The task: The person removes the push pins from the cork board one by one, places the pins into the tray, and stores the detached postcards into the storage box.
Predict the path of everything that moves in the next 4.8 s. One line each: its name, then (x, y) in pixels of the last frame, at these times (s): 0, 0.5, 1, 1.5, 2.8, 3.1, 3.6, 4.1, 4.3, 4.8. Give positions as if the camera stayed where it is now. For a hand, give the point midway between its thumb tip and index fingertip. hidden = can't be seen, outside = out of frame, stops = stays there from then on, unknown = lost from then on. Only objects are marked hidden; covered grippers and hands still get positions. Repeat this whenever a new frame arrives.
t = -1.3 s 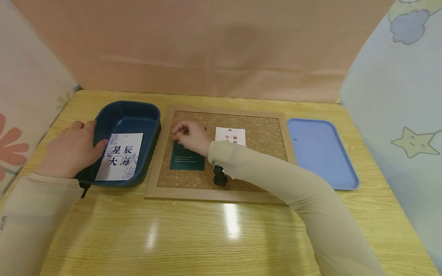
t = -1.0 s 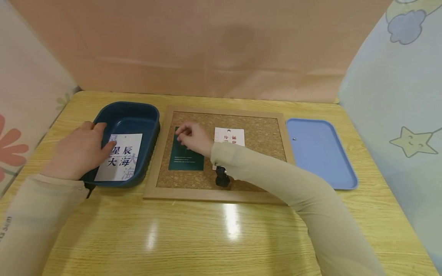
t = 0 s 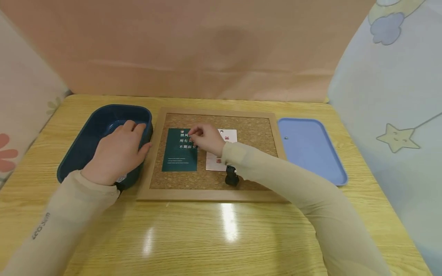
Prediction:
left hand: (147, 136) (170, 142) (183, 147) (194, 151) (213, 162) (218, 161) (223, 158) stops
right hand: (192, 136) (200, 139) (205, 143) (213, 141) (224, 138) (226, 137) (226, 134) stops

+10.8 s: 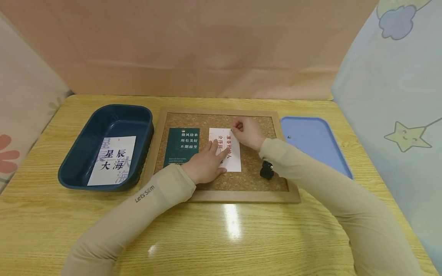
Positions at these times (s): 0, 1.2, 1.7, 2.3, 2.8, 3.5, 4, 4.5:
small metal push pin: hidden (249, 127) (255, 127) (260, 128) (270, 128) (283, 129) (290, 134) (293, 138)

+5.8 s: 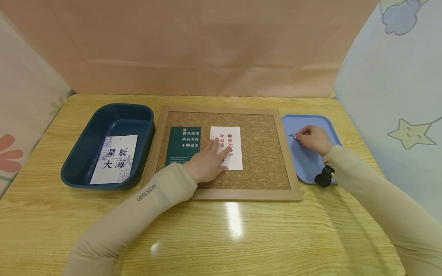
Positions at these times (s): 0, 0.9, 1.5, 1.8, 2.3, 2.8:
right hand: (302, 135) (291, 126) (282, 125) (276, 125) (268, 125) (262, 124)

